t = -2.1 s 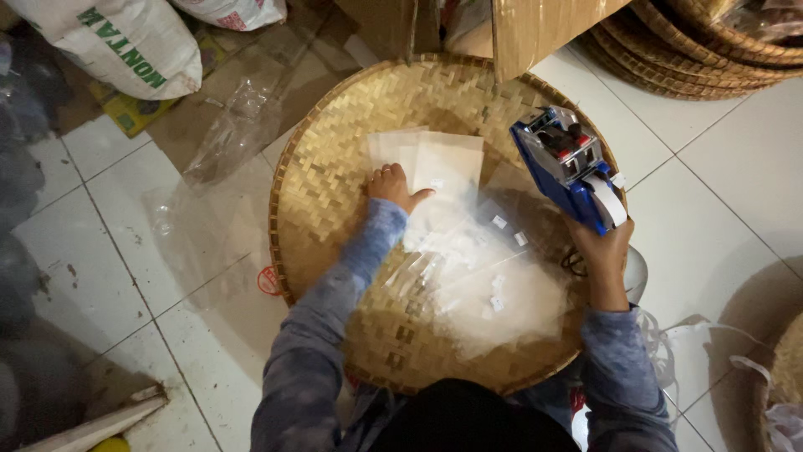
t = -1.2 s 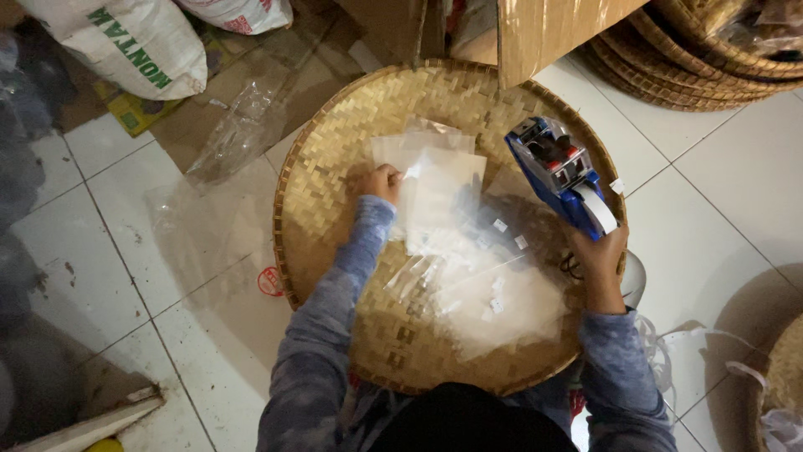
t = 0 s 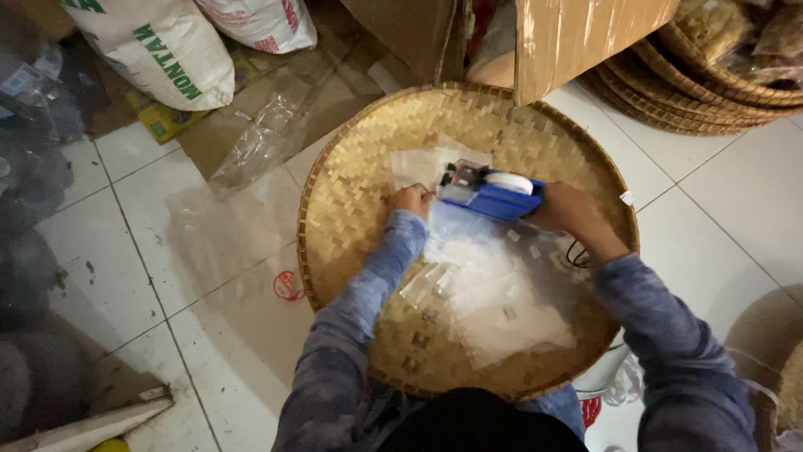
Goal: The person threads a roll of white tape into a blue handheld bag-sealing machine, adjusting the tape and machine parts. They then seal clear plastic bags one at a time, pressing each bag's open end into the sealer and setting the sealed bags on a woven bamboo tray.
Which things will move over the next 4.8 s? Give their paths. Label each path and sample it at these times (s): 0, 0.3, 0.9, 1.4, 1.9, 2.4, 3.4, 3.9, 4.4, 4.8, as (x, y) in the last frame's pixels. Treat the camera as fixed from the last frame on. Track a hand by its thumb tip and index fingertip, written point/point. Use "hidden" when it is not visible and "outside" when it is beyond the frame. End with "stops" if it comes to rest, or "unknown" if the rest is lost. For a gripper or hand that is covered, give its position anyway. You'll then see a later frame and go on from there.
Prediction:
blue handheld label gun: (492, 192) (545, 197) (537, 183) (514, 202) (585, 190) (599, 190) (559, 213) (640, 207) (521, 187) (531, 207)
clear plastic bag: (452, 201) (431, 169) (497, 262) hidden hidden hidden hidden hidden hidden hidden
clear plastic bag: hidden hidden (454, 203) (455, 198) (459, 198) (506, 261) hidden hidden hidden hidden
clear plastic bag: hidden hidden hidden hidden hidden (462, 201) (455, 201) (509, 245) (505, 258) hidden
left hand: (436, 191)/(428, 193) (410, 155)/(411, 160) (443, 205)/(417, 196) (437, 198)/(425, 200) (437, 175)/(437, 172) (478, 211)/(439, 183) (432, 182)/(425, 187) (495, 226)/(491, 228) (452, 205)/(431, 199) (442, 190)/(433, 195)
right hand: (522, 215)/(527, 194) (582, 232)/(600, 216) (568, 219)/(573, 195) (552, 230)/(567, 209) (611, 233)/(625, 218) (616, 230)/(627, 208) (590, 240)/(616, 235) (649, 246)/(669, 243) (551, 220)/(570, 205) (571, 236)/(591, 230)

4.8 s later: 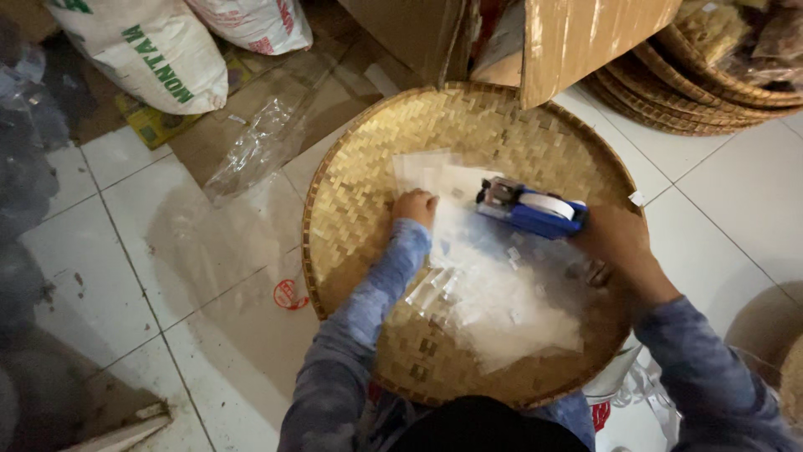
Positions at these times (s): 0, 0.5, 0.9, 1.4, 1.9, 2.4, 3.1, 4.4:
blue handheld label gun: (529, 208) (635, 185) (577, 214) (499, 204) (560, 222) (611, 213) (520, 197) (603, 159)
clear plastic bag: (462, 211) (502, 236) (508, 255) hidden hidden hidden hidden hidden
clear plastic bag: hidden hidden (467, 203) (463, 213) (436, 178) (510, 255) (507, 261) hidden
clear plastic bag: hidden hidden hidden hidden hidden (464, 199) (458, 210) (496, 261)
left hand: (440, 193)/(431, 197) (474, 213)/(477, 217) (465, 216)/(430, 198) (445, 211)/(432, 210) (413, 167)/(416, 164) (491, 226)/(477, 223) (443, 202)/(431, 203) (432, 180)/(407, 161)
right hand: (570, 237)/(589, 230) (629, 235)/(653, 217) (602, 248)/(623, 225) (538, 232)/(549, 213) (604, 253)/(614, 234) (643, 245)/(653, 218) (556, 224)/(571, 205) (560, 217)/(568, 205)

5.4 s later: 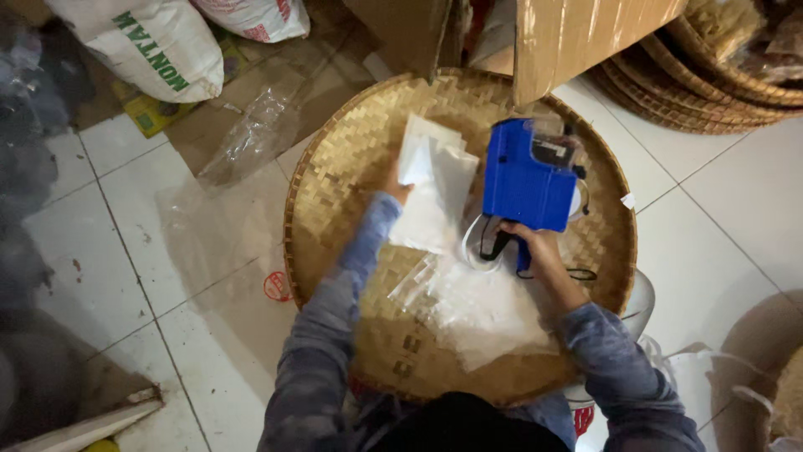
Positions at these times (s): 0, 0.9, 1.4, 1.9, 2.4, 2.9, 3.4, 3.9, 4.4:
blue handheld label gun: (532, 176) (532, 178) (545, 197) (550, 213) (552, 183) (504, 183) (517, 192) (608, 180) (473, 173)
stack of clear plastic bags: (433, 183) (403, 157) (415, 160) stops
clear plastic bag: hidden hidden hidden (427, 167) (436, 166) (439, 168) (436, 169) (503, 259) (503, 259)
left hand: (424, 175)/(408, 140) (428, 182)/(415, 132) (422, 178)/(379, 134) (401, 164)/(386, 159) (411, 164)/(397, 164) (426, 164)/(423, 178) (421, 163)/(419, 169) (486, 218)/(465, 194) (407, 172)/(394, 175)
right hand: (505, 224)/(506, 217) (504, 214)/(521, 211) (515, 229)/(523, 224) (523, 241)/(531, 245) (551, 228)/(560, 210) (523, 220)/(528, 193) (553, 221)/(572, 209) (610, 232)/(636, 197) (494, 210)/(508, 195)

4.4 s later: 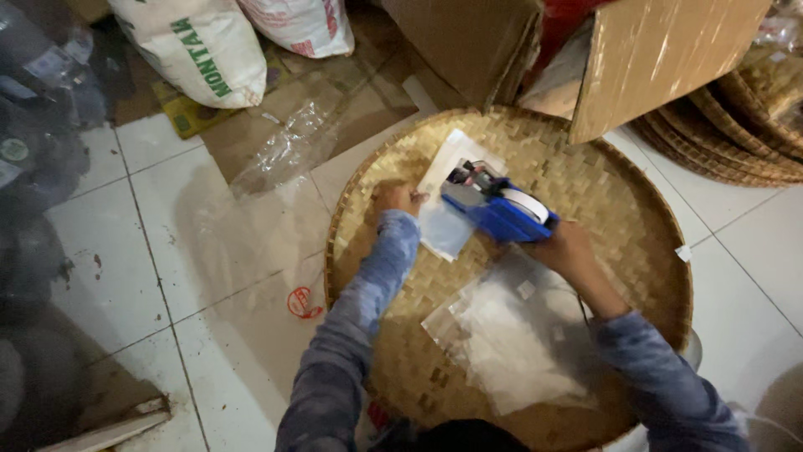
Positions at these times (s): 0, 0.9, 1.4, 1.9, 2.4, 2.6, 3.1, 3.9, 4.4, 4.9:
blue handheld label gun: (498, 202) (655, 251) (534, 223) (519, 233) (645, 276) (620, 259) (482, 209) (643, 257) (588, 240) (486, 213)
clear plastic bag: (455, 197) (517, 260) (517, 296) hidden hidden hidden hidden hidden hidden hidden
clear plastic bag: hidden (453, 195) (453, 195) (454, 200) (521, 274) (518, 284) hidden hidden hidden hidden
clear plastic bag: hidden hidden hidden hidden (453, 200) (453, 200) (453, 200) (495, 229) (514, 286) hidden
left hand: (429, 195)/(416, 196) (493, 226)/(496, 232) (429, 199)/(402, 182) (419, 185)/(412, 187) (504, 255)/(494, 256) (472, 224)/(452, 206) (430, 201)/(415, 201) (464, 206)/(467, 207) (465, 218)/(443, 191) (431, 199)/(417, 200)
right hand: (518, 241)/(532, 228) (646, 301)/(675, 277) (552, 264)/(570, 245) (551, 269)/(566, 258) (646, 319)/(671, 305) (620, 305)/(642, 278) (507, 249)/(523, 241) (644, 308)/(668, 294) (595, 284)/(614, 260) (514, 247)/(538, 242)

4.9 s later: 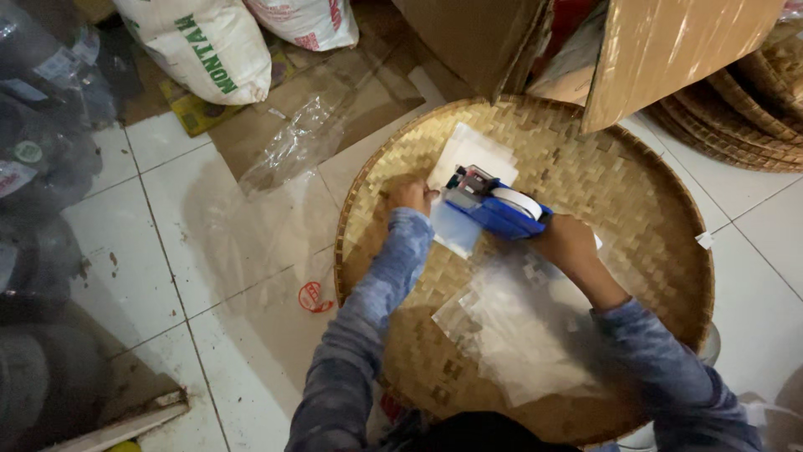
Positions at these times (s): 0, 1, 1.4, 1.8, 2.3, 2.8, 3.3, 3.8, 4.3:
blue handheld label gun: (496, 203) (651, 244) (496, 189) (525, 211) (682, 242) (535, 200) (533, 225) (637, 246) (590, 221)
clear plastic bag: (467, 193) (525, 271) hidden hidden hidden hidden hidden hidden hidden
clear plastic bag: hidden (462, 191) (462, 191) (462, 191) (525, 253) (522, 280) hidden hidden hidden
clear plastic bag: hidden hidden hidden hidden (462, 190) (462, 190) (464, 192) (525, 262) hidden
left hand: (439, 190)/(425, 192) (480, 215)/(453, 183) (440, 196)/(405, 172) (441, 197)/(413, 171) (501, 237)/(495, 215) (440, 195)/(408, 168) (437, 190)/(422, 191) (453, 184)/(457, 184) (448, 196)/(421, 170)
right hand: (524, 237)/(549, 232) (644, 284)/(671, 268) (522, 226)/(540, 215) (559, 246)/(577, 240) (674, 292)/(706, 276) (556, 240)/(577, 229) (561, 263)/(584, 256) (639, 296)/(662, 275) (585, 262)/(605, 239)

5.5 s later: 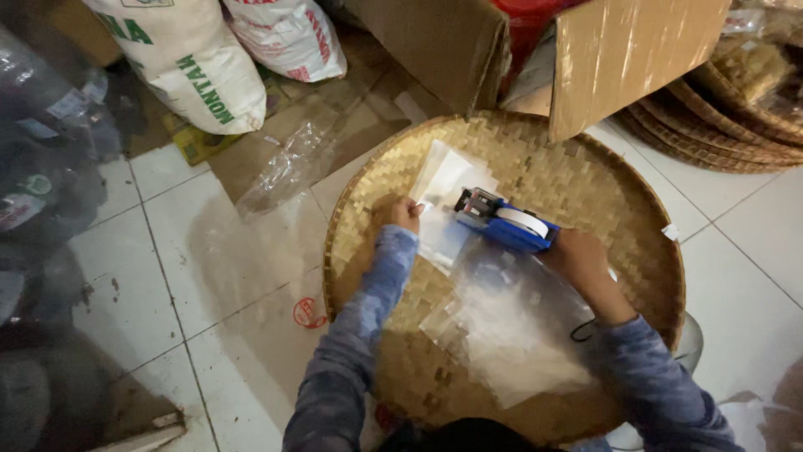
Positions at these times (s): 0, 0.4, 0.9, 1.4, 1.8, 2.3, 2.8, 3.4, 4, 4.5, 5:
blue handheld label gun: (504, 220) (493, 228) (487, 225) (487, 217) (485, 219) (485, 218) (557, 201) (493, 205) (516, 229) (600, 187) (491, 214)
clear plastic bag: (449, 208) (439, 212) (438, 209) (436, 210) (436, 208) (441, 207) (495, 268) (506, 282) hidden hidden hidden
clear plastic bag: hidden hidden hidden hidden hidden hidden (438, 202) (444, 205) (449, 203) (492, 243) (506, 274)
left hand: (425, 204)/(417, 208) (406, 206)/(399, 209) (415, 211)/(401, 193) (415, 209)/(401, 185) (411, 200)/(402, 201) (411, 199)/(404, 200) (477, 243)/(462, 247) (421, 203)/(407, 205) (415, 191)/(412, 191) (456, 213)/(458, 216) (436, 210)/(407, 191)
right hand: (535, 251)/(555, 247) (526, 256)/(536, 248) (516, 258)/(528, 250) (510, 254)/(518, 231) (505, 252)/(512, 231) (511, 253)/(523, 237) (555, 243)/(567, 225) (509, 241)/(518, 220) (541, 267)/(557, 250) (583, 240)/(602, 222) (511, 251)/(528, 237)

